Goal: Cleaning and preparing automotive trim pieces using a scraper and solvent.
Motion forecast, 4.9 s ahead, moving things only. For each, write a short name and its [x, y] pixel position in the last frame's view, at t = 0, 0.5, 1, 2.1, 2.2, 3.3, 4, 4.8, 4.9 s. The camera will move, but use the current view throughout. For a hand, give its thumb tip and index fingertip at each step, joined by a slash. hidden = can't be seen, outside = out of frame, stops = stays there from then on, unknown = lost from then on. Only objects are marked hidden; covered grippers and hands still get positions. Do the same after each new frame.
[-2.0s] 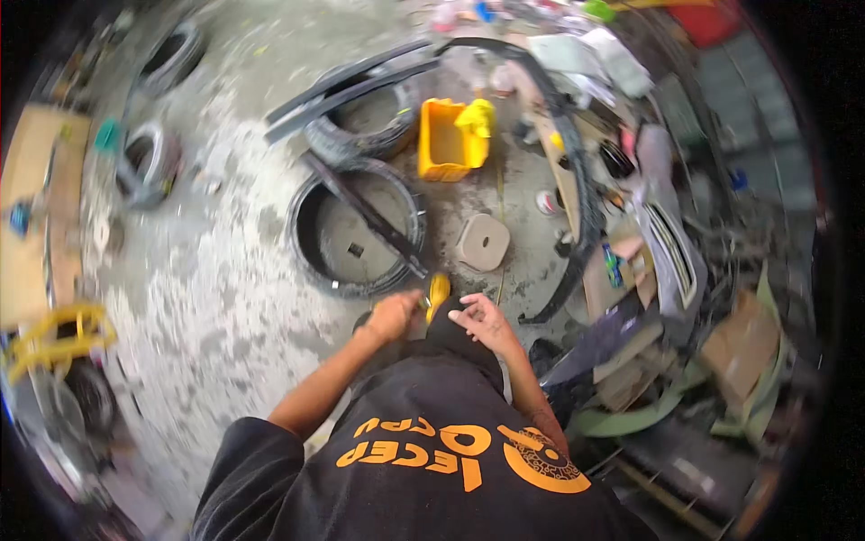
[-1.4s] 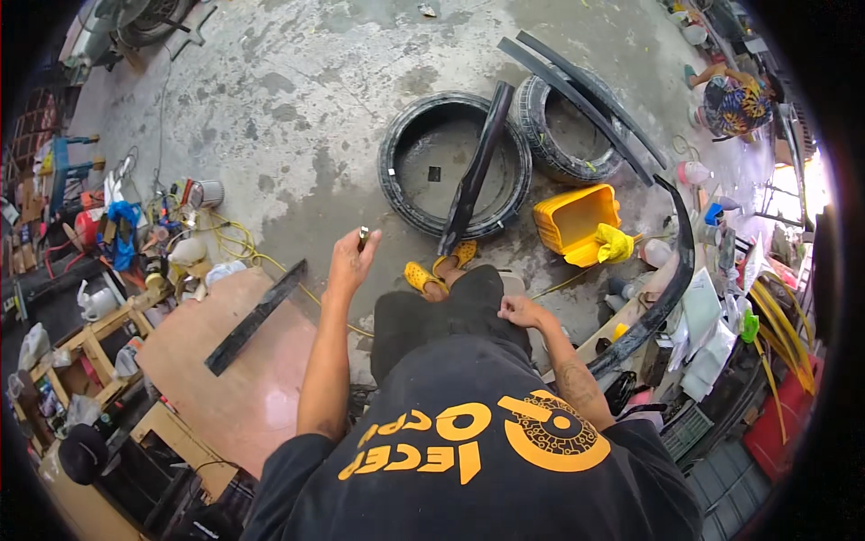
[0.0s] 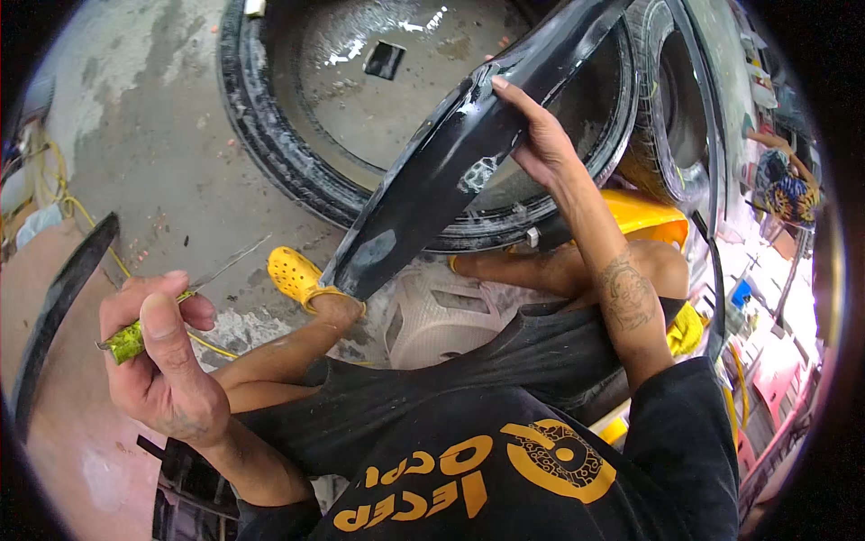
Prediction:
long glossy black trim piece: [480, 133] [489, 17] [515, 7] [514, 18] [513, 19] [512, 15] [522, 26] stops
scraper knife with yellow-green handle: [160, 322] [243, 425] [379, 328] [392, 271] [397, 277] [398, 292] [411, 306] [403, 277] [401, 276]
left hand: [148, 301]/[172, 281] [237, 440]/[222, 407] [385, 332]/[374, 318] [411, 269]/[406, 264] [412, 273]/[407, 269] [405, 284]/[397, 279] [420, 300]/[412, 299] [409, 272]/[401, 265] [408, 274]/[400, 268]
right hand: [497, 83]/[483, 79] [552, 51]/[538, 6] [646, 139]/[636, 79] [644, 92]/[631, 67] [645, 91]/[631, 66] [644, 93]/[629, 65] [644, 101]/[629, 61] stops

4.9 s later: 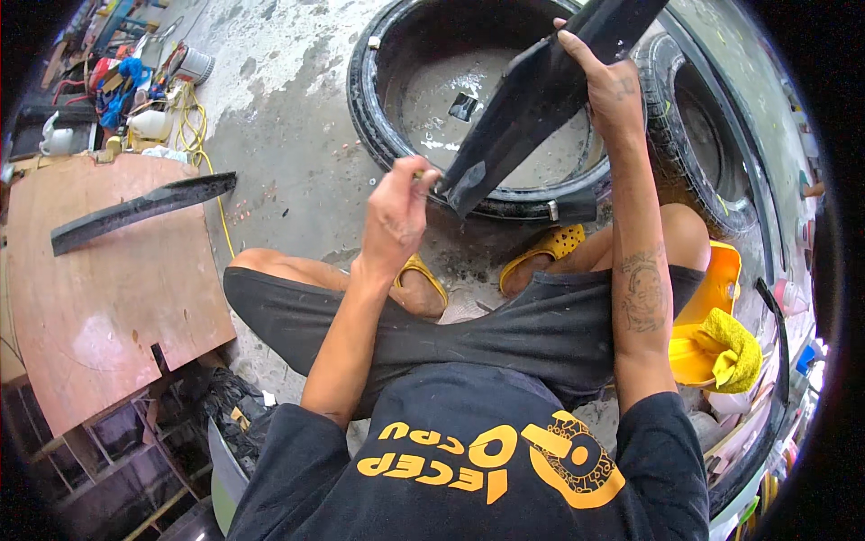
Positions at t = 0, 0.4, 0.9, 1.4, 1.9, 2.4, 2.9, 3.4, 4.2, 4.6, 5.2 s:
scraper knife with yellow-green handle: [424, 174] [416, 181] [420, 180] [413, 191] [416, 191] [429, 198] [417, 193] [426, 197] [418, 187] [419, 188] [398, 194]
left hand: [430, 176]/[424, 165] [429, 176]/[423, 167] [427, 177]/[422, 169] [421, 188]/[413, 180] [426, 185]/[419, 178] [430, 194]/[427, 188] [424, 188]/[419, 180] [431, 187]/[426, 179] [431, 185]/[423, 176] [427, 183]/[422, 178] [407, 187]/[403, 183]
right hand: [564, 37]/[559, 25] [566, 35]/[563, 26] [563, 36]/[560, 24] [569, 41]/[564, 33] [570, 41]/[565, 34] [569, 43]/[564, 35] [567, 42]/[565, 35] [566, 40]/[564, 32] [556, 32]/[558, 29] [559, 36]/[560, 33] [577, 45]/[572, 38]

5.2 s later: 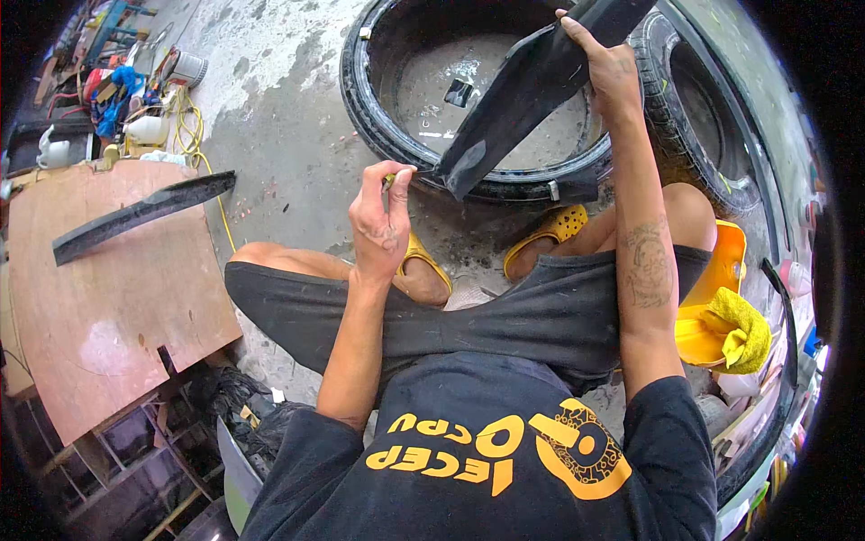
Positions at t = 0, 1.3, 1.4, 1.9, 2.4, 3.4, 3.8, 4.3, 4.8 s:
long glossy black trim piece: [557, 62] [569, 107] [567, 106] [557, 101] stops
scraper knife with yellow-green handle: [396, 179] [409, 198] [403, 199] [426, 197] [407, 182] [410, 181] [416, 186] [419, 179] [422, 178]
left hand: [405, 171]/[400, 168] [407, 202]/[402, 202] [407, 200]/[403, 209] [425, 199]/[426, 222] [401, 189]/[396, 190] [407, 187]/[404, 190] [415, 187]/[413, 186] [418, 183]/[419, 177] [421, 183]/[425, 177]
right hand: [568, 24]/[563, 17] [571, 74]/[568, 79] [574, 74]/[572, 80] [567, 68]/[573, 79] stops

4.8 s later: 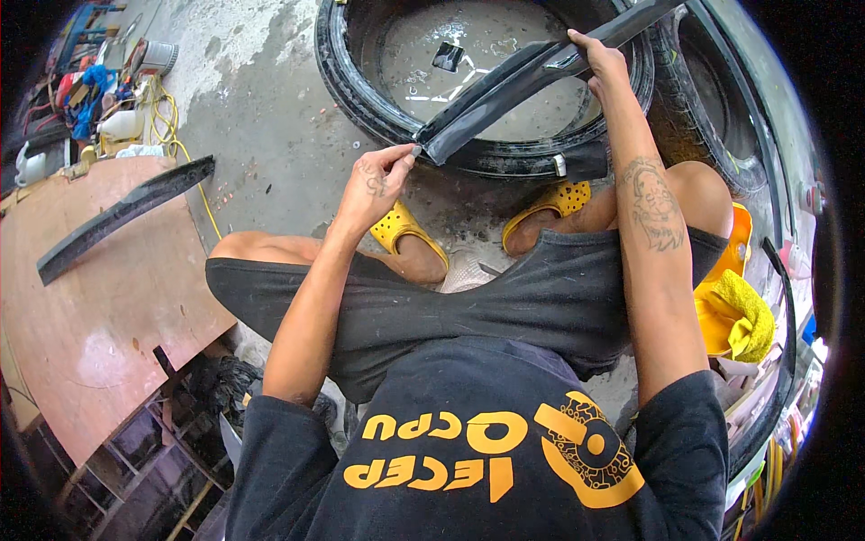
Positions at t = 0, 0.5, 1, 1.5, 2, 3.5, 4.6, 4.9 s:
left hand: [410, 157]/[414, 149] [413, 154]/[416, 152] [417, 150]/[415, 148] [415, 152]/[413, 146] [421, 151]/[420, 147] [418, 150]/[426, 165] [403, 145]/[405, 139] [402, 149]/[405, 142]

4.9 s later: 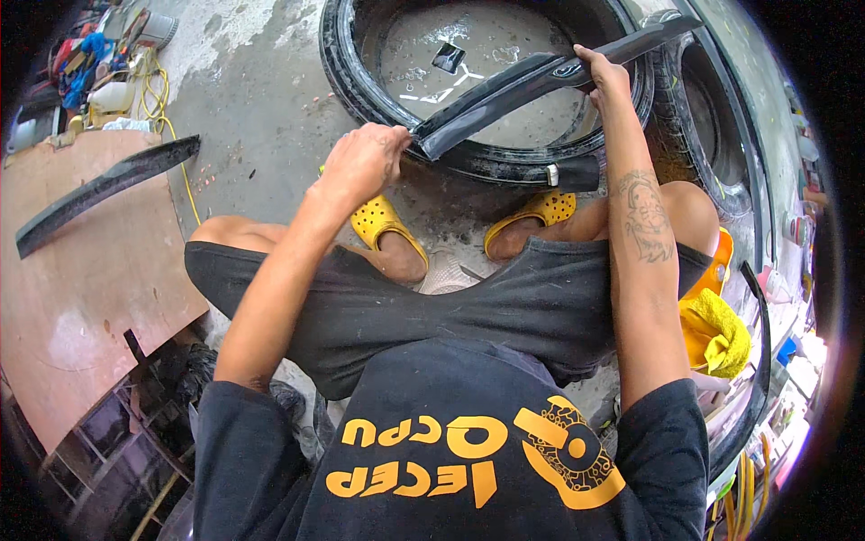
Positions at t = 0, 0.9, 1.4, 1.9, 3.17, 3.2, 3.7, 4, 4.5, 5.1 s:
long glossy black trim piece: [556, 74] [556, 76] [557, 77] [559, 78] [559, 66] [559, 66] [557, 66] [541, 72] [513, 83] [514, 85]
scraper knife with yellow-green handle: [404, 138] [408, 136] [393, 134] [411, 140] [376, 76] [376, 76] [427, 91] [395, 95] [419, 80] [430, 75]
left hand: [396, 145]/[399, 138] [417, 143]/[405, 146] [409, 150]/[402, 147] [413, 147]/[403, 146] [370, 76]/[370, 77] [377, 76]/[376, 76] [431, 97]/[428, 81] [398, 99]/[397, 84] [432, 79]/[426, 69] [433, 78]/[427, 73]
right hand: [572, 45]/[580, 57] [573, 43]/[579, 57] [572, 45]/[578, 55] [573, 44]/[576, 57] [593, 68]/[600, 82] [594, 70]/[609, 82] [525, 59]/[528, 32] [473, 68]/[479, 54] [450, 76]/[456, 60] [449, 77]/[454, 60]

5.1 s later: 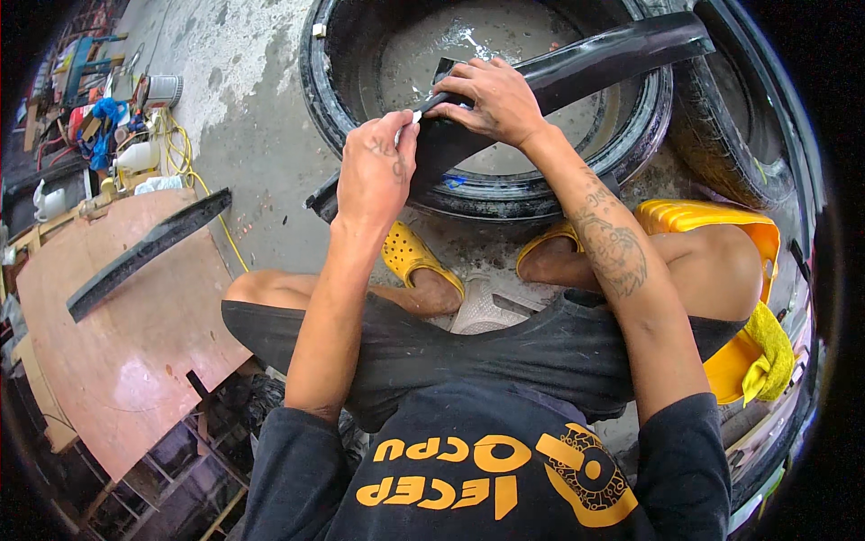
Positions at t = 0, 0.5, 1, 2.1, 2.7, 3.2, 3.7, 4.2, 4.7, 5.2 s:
scraper knife with yellow-green handle: [411, 122] [410, 122] [409, 116] [390, 117] [395, 130] [404, 123] [404, 123] [410, 120] stops
left hand: [414, 125]/[408, 120] [415, 121]/[408, 114] [414, 119]/[408, 114] [395, 118]/[391, 115] [400, 128]/[395, 119] [404, 126]/[399, 118] [405, 128]/[402, 117] stops

